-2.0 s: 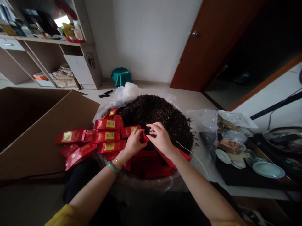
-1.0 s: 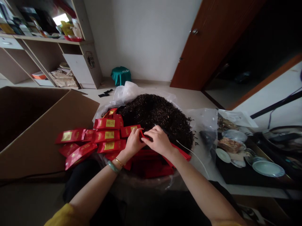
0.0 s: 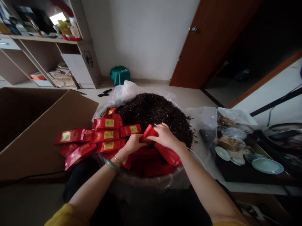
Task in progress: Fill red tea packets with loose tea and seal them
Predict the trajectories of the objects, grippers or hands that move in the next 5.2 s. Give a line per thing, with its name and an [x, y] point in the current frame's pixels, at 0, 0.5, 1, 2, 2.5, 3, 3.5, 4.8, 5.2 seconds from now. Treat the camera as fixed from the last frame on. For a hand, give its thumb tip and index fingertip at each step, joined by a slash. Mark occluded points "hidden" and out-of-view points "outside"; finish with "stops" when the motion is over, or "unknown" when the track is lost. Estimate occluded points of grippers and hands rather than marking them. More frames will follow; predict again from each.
red tea packet with gold label: [149, 134] [151, 135] [148, 135] [145, 139] [145, 143] [146, 145] [141, 145] stops
black handheld heat sealer: [158, 127] [158, 127] [158, 127] [158, 127] [158, 127] [158, 127] [158, 127] [150, 134] [148, 134]
left hand: [146, 145]/[144, 142] [149, 144]/[147, 139] [150, 143]/[147, 136] [142, 130]/[138, 134] [145, 134]/[143, 137] [147, 135]/[143, 137] [150, 139]/[148, 137] stops
right hand: [147, 136]/[151, 135] [152, 127]/[158, 133] [148, 134]/[149, 125] [145, 132]/[146, 131] [146, 131]/[147, 132] [145, 134]/[148, 135] [148, 130]/[147, 130] [153, 140]/[149, 132] [152, 137]/[147, 133]

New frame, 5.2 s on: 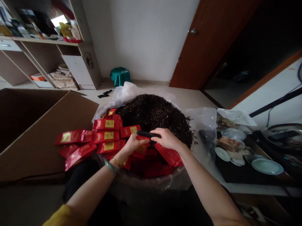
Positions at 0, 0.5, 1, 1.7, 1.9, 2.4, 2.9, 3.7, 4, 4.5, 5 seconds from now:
red tea packet with gold label: [141, 148] [141, 148] [141, 147] [142, 144] [144, 144] [149, 147] [146, 150] [101, 132] stops
red tea packet with gold label: hidden hidden hidden [165, 152] [165, 152] [165, 152] [165, 152] [164, 152] [152, 141] [149, 133] [148, 133]
black handheld heat sealer: [149, 134] [149, 135] [150, 134] [161, 129] stops
left hand: [150, 141]/[149, 139] [150, 141]/[149, 139] [148, 137]/[146, 138] [143, 131]/[142, 135] [144, 131]/[144, 136] [145, 132]/[147, 138] [146, 134]/[145, 137] [135, 125]/[129, 119] [152, 143]/[150, 136] [149, 136]/[145, 135] [147, 134]/[148, 135]
right hand: [152, 138]/[148, 133] [152, 138]/[148, 134] [153, 138]/[148, 133] [163, 132]/[163, 128] [155, 129]/[153, 127] [149, 131]/[148, 134] [147, 135]/[148, 136] [162, 151]/[160, 142] [153, 141]/[152, 142] [156, 126]/[154, 122] [154, 128]/[158, 132]

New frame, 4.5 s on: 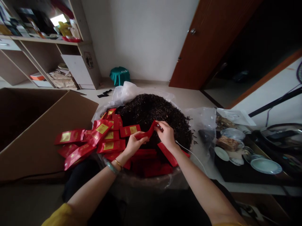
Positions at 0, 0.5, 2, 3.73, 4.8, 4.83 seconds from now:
red tea packet with gold label: [148, 132] [148, 132] [146, 136] [141, 132] [143, 135] [143, 135]
right hand: [155, 126]/[153, 122] [153, 128]/[157, 132] [150, 133]/[143, 134] [152, 152]/[143, 138] [155, 132]/[153, 129] [154, 133]/[152, 129]

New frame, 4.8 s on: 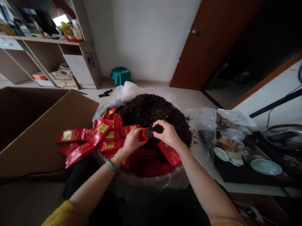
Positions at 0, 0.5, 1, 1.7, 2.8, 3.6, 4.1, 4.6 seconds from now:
left hand: [146, 139]/[143, 129] [146, 140]/[143, 129] [145, 137]/[141, 128] [145, 138]/[141, 128] [144, 135]/[138, 125] [144, 139]/[142, 126] [147, 141]/[143, 130] [144, 142]/[144, 129]
right hand: [154, 132]/[152, 129] [147, 134]/[142, 123] [151, 152]/[144, 140] [153, 133]/[150, 128] [152, 131]/[149, 124] [145, 138]/[144, 136] [144, 140]/[146, 136] [149, 129]/[148, 136]

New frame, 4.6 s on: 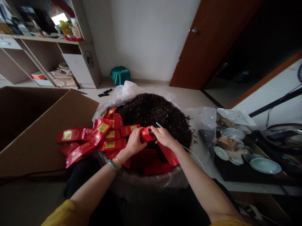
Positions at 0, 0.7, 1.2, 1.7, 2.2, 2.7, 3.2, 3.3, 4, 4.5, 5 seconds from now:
red tea packet with gold label: [147, 135] [147, 137] [145, 136] [148, 138] [150, 137] [147, 137] [146, 142] [146, 143] [143, 140] [143, 139] [144, 144]
black handheld heat sealer: [162, 127] [162, 127] [162, 127] [162, 127] [162, 127] [162, 127] [161, 127] [161, 127] [161, 127] [163, 124] [151, 134]
left hand: [144, 141]/[144, 129] [146, 142]/[145, 132] [149, 143]/[146, 131] [151, 142]/[152, 136] [153, 147]/[151, 141] [153, 145]/[151, 138] [149, 136]/[151, 136] [148, 135]/[150, 136] [151, 139]/[148, 136] [150, 139]/[147, 136] [152, 144]/[149, 141]
right hand: [150, 128]/[149, 135] [153, 137]/[150, 136] [150, 139]/[147, 132] [147, 135]/[147, 134] [148, 137]/[148, 137] [149, 135]/[153, 138] [149, 131]/[150, 129] [149, 132]/[149, 129] [159, 129]/[160, 124] [161, 129]/[163, 122] [150, 139]/[148, 132]

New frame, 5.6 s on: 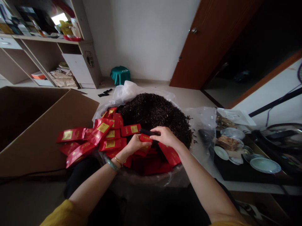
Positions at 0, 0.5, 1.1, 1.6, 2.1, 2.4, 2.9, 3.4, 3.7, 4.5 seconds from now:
red tea packet with gold label: [144, 144] [144, 145] [144, 145] [143, 144] [149, 143] [141, 130] [120, 141] stops
red tea packet with gold label: hidden hidden hidden [169, 152] [169, 152] [169, 152] [167, 152] [152, 139] [148, 131] [147, 135]
black handheld heat sealer: [151, 133] [151, 132] [151, 134] [160, 127] [160, 127] [160, 127] [160, 127] hidden hidden hidden
left hand: [153, 144]/[150, 140] [153, 145]/[150, 141] [152, 143]/[150, 140] [147, 133]/[146, 134] [144, 130]/[148, 135] [145, 133]/[146, 130] [145, 131]/[141, 123] [150, 139]/[148, 141] [147, 133]/[144, 133] [148, 135]/[148, 137]
right hand: [150, 137]/[149, 132] [151, 137]/[149, 132] [151, 137]/[149, 133] [161, 131]/[160, 124] [149, 130]/[150, 134] [157, 122]/[154, 129] [164, 145]/[161, 140] [153, 132]/[151, 128] [156, 126]/[156, 120] [153, 128]/[149, 121]

